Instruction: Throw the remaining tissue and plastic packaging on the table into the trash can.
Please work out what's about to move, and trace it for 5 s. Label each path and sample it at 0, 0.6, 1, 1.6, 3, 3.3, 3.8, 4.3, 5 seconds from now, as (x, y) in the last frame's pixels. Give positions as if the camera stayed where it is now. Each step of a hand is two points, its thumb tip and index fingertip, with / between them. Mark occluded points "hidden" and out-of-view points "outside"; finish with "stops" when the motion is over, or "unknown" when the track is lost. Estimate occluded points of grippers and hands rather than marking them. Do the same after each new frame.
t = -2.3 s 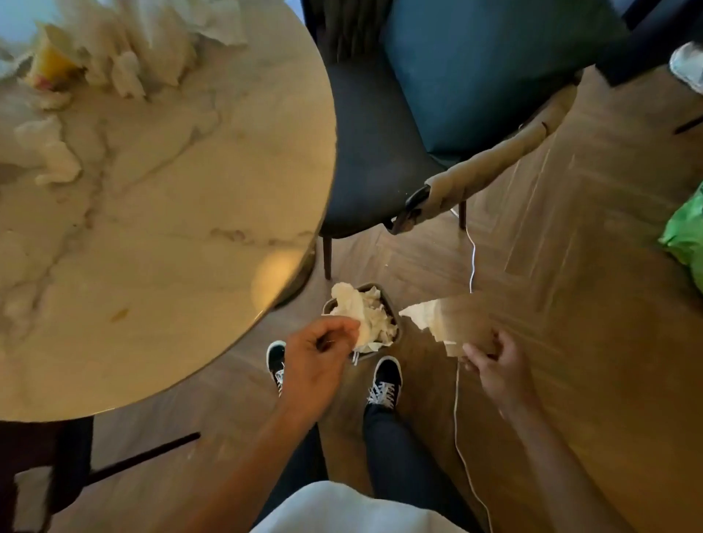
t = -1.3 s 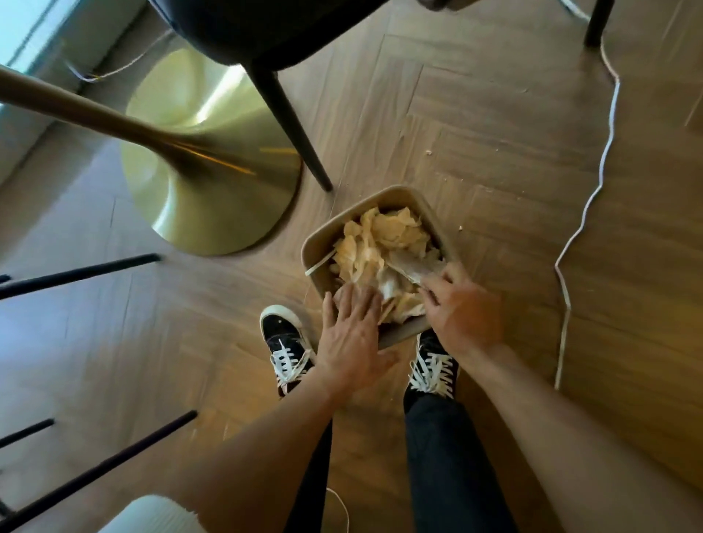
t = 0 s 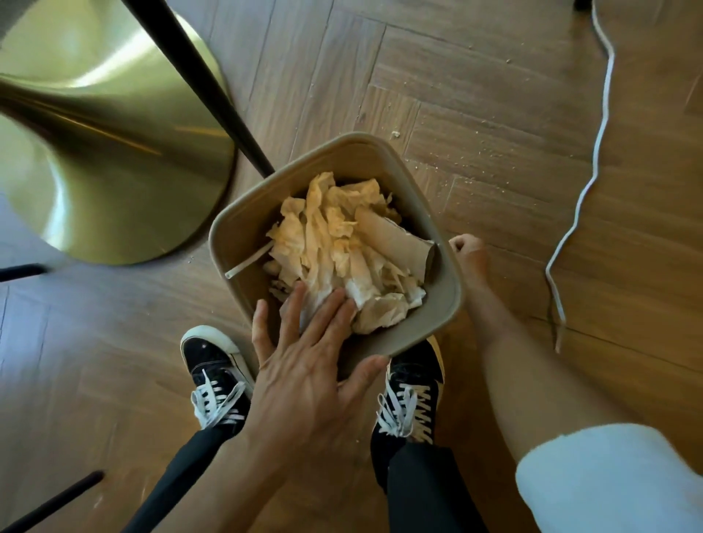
crumpled white napkin: (324, 258) (326, 275) (326, 275) (326, 275) hidden hidden hidden hidden hidden
left hand: (378, 343)/(349, 290) (349, 399)/(314, 325) unknown
right hand: (446, 244)/(442, 247) (427, 260)/(408, 269) (435, 435)/(368, 403) unknown

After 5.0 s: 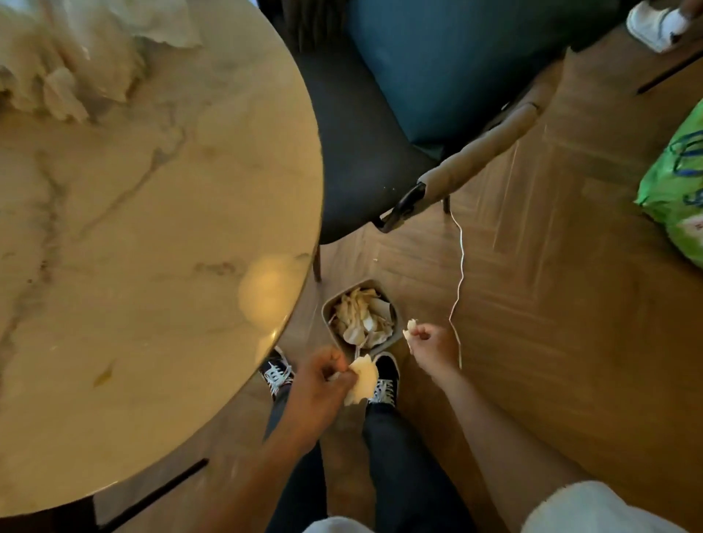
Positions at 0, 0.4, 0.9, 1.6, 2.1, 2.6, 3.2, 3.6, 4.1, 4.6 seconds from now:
white tissue piece: (361, 379) (369, 338) (373, 334) hidden hidden hidden hidden hidden hidden hidden
small tissue scrap: (410, 330) (391, 320) hidden hidden hidden hidden hidden hidden hidden hidden
crumpled white tissue: outside outside outside outside outside outside outside outside (77, 213) (249, 273)
long white tissue strip: outside outside outside outside outside outside outside outside outside (97, 343)
left hand: (350, 378)/(347, 381) (358, 341)/(363, 333) (365, 345)/(369, 333) (260, 408)/(264, 391) outside outside outside outside outside (91, 324)/(103, 322)
right hand: (409, 336)/(405, 341) (397, 343)/(387, 332) (410, 340)/(402, 333) (299, 342)/(291, 326) (49, 259)/(48, 250) outside outside outside (16, 205)/outside (198, 277)/(194, 265)

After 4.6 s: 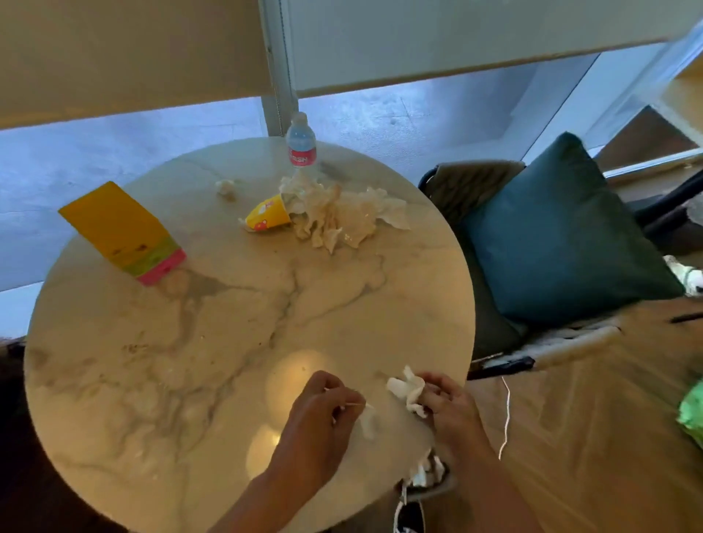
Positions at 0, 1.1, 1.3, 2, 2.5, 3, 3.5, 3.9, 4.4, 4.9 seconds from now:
crumpled white tissue: (409, 390) (445, 455) (462, 472) stops
long white tissue strip: (368, 420) (449, 470) (447, 467) (495, 500) hidden hidden hidden hidden hidden hidden
twisted white tissue: (330, 231) (330, 231) (330, 231) (330, 231) (330, 231) (329, 236) (331, 294) (325, 292) (395, 317) (541, 473)
wide crumpled white tissue: (308, 220) (308, 220) (308, 220) (308, 220) (308, 220) (308, 220) (311, 209) (304, 233) (325, 323) (505, 477)
left hand: (359, 404)/(367, 405) (434, 485)/(438, 483) (447, 492)/(448, 478) (465, 491)/(476, 482) (327, 347)/(334, 337) (285, 256)/(290, 247) (318, 227)/(320, 220) (293, 238)/(291, 223) (311, 322)/(320, 319) (495, 470)/(505, 468)
right hand: (406, 388)/(408, 379) (463, 485)/(461, 476) (476, 505)/(473, 495) (493, 473)/(489, 463) (379, 306)/(371, 299) (323, 259)/(322, 245) (344, 309)/(350, 303) (338, 305)/(328, 288) (400, 336)/(399, 339) (539, 491)/(539, 489)

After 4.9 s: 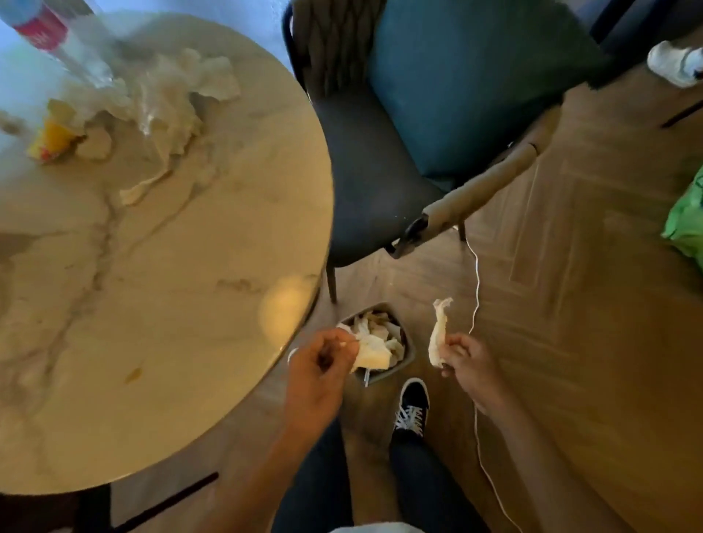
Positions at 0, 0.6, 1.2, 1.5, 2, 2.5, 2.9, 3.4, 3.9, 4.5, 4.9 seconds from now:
crumpled white tissue: (428, 344) (428, 344) (428, 344) (435, 334) (431, 350) (409, 349) hidden hidden hidden hidden hidden
twisted white tissue: (438, 332) (435, 348) (441, 336) (433, 340) (427, 351) (400, 348) hidden hidden hidden hidden hidden
wide crumpled white tissue: (368, 349) (386, 347) (375, 348) (378, 348) (377, 347) (371, 344) (371, 344) (371, 344) (371, 344) hidden hidden
thin rolled tissue scrap: (143, 188) (143, 188) (143, 188) (143, 188) (143, 188) (143, 188) (143, 188) (143, 188) (143, 188) (143, 188) (109, 227)
left hand: (352, 346)/(356, 342) (405, 357)/(401, 347) (400, 371)/(398, 358) (400, 370)/(398, 360) (399, 369)/(397, 361) (393, 372)/(390, 363) (369, 398)/(367, 388) (372, 430)/(374, 416) (226, 355)/(227, 347) (95, 261)/(83, 248) (64, 233)/(47, 209)
right hand: (440, 349)/(437, 347) (443, 361)/(436, 358) (428, 351)/(436, 340) (433, 345)/(435, 342) (425, 357)/(423, 361) (394, 355)/(394, 359) (391, 379)/(393, 364) (382, 385)/(376, 361) (248, 292)/(249, 282) (147, 195)/(149, 165) (89, 236)/(81, 238)

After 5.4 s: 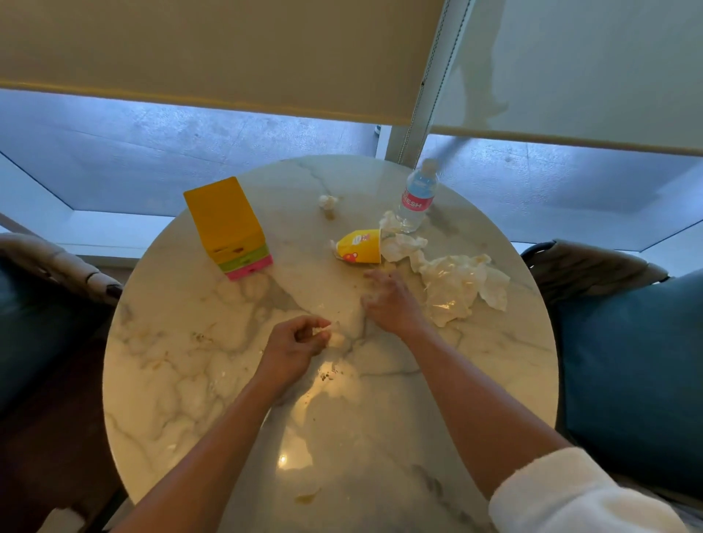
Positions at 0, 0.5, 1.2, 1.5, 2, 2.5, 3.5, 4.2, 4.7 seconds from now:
thin rolled tissue scrap: (334, 335) (337, 340) outside outside hidden hidden hidden hidden hidden
small tissue wad: (376, 275) (386, 298) outside outside outside hidden hidden hidden hidden
clear plastic wrapper: (448, 293) (448, 293) (448, 293) (448, 293) (448, 293) (448, 293) (446, 292) (400, 332) (340, 342)
large white tissue: (449, 288) (449, 288) (449, 288) (449, 288) (449, 288) (449, 288) (448, 287) (405, 332) (387, 319)
left hand: (327, 335)/(330, 328) (337, 340)/(335, 334) outside outside outside outside (377, 386)/(381, 382) (396, 336)/(392, 316) (327, 367)/(323, 357)
right hand: (366, 297)/(365, 276) (392, 312)/(381, 307) outside outside outside outside (429, 316)/(466, 297) (412, 351)/(424, 333) (375, 346)/(399, 301)

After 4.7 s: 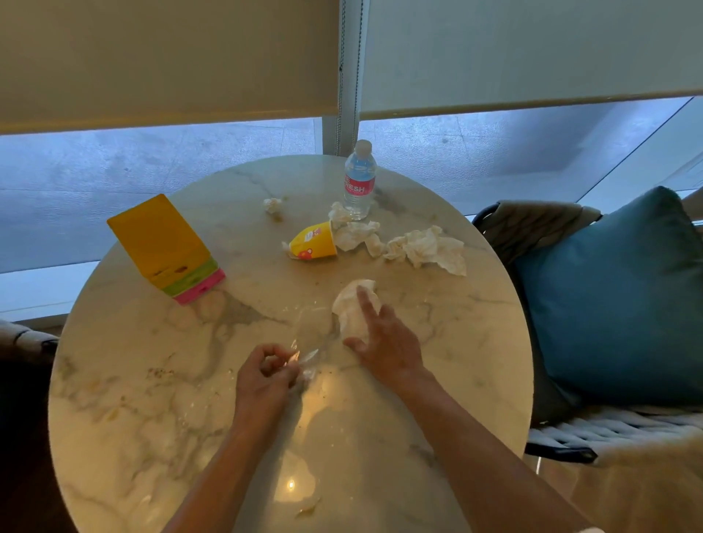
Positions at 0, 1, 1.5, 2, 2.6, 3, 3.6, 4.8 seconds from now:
clear plastic wrapper: (310, 341) outside outside (434, 515) (431, 520) (431, 520) (431, 520) hidden
large white tissue: (355, 308) outside outside (448, 528) (441, 532) (441, 532) (441, 532) hidden
left hand: (299, 367)/(294, 359) outside outside outside/(436, 524) outside outside (404, 524)/(414, 508) (301, 255)/(302, 238)
right hand: (347, 336)/(362, 286) outside outside outside/(457, 527) outside outside (492, 464)/(479, 450) (366, 274)/(349, 257)

